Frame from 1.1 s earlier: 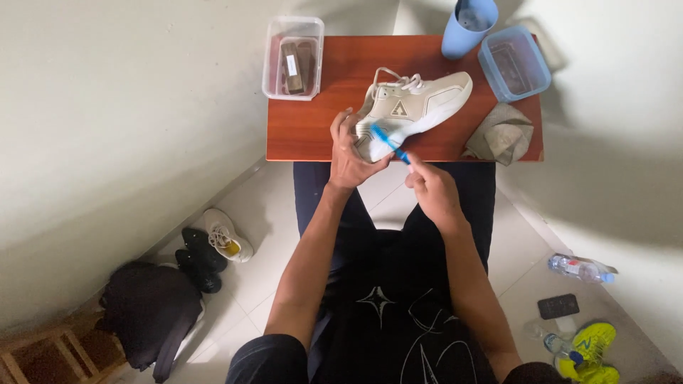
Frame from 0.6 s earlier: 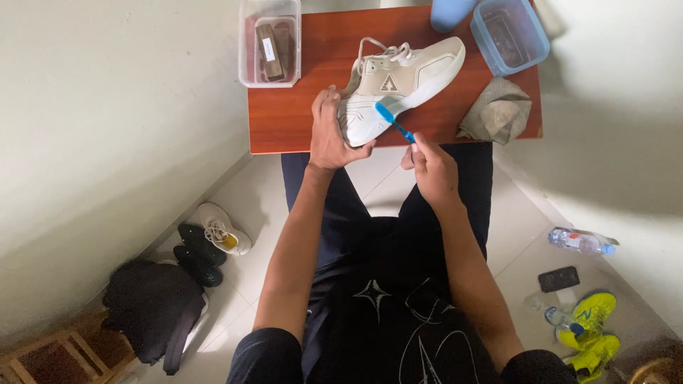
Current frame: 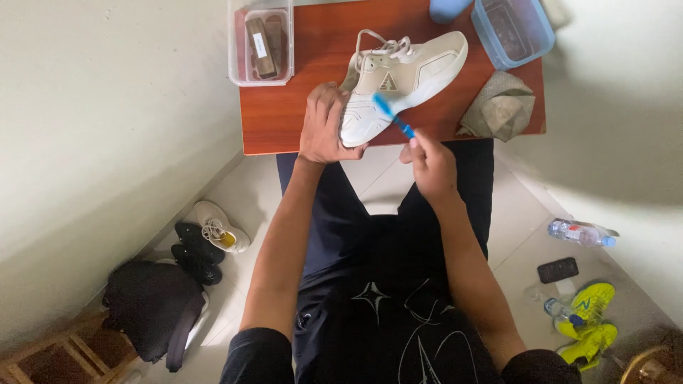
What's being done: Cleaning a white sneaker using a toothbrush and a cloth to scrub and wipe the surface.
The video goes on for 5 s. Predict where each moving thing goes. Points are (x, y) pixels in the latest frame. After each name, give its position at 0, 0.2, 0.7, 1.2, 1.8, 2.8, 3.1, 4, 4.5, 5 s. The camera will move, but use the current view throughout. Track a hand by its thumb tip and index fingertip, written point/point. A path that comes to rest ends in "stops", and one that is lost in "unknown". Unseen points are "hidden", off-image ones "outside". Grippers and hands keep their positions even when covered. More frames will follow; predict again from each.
blue toothbrush: (396, 117) (370, 133) (386, 112) (393, 99) (386, 104) (406, 115) (393, 124) (398, 115) (413, 109) (382, 107)
right hand: (408, 142)/(406, 127) (390, 152)/(388, 140) (402, 137)/(398, 124) (411, 126)/(408, 115) (403, 128)/(399, 120) (426, 136)/(426, 131) (414, 138)/(411, 133) (408, 131)/(420, 154) (423, 129)/(433, 154) (400, 125)/(399, 143)

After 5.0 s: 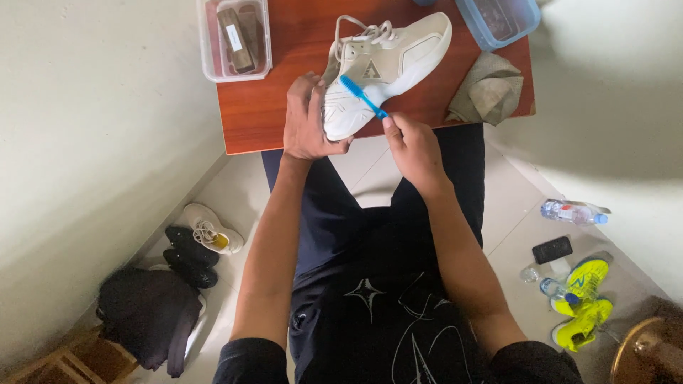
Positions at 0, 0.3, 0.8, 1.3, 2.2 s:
blue toothbrush: (366, 99) (370, 88) (375, 86) (392, 92) (376, 119)
right hand: (385, 117)/(387, 136) (390, 110)/(387, 123) (397, 105)/(396, 119) (409, 113)/(418, 133) (398, 120)/(397, 131)

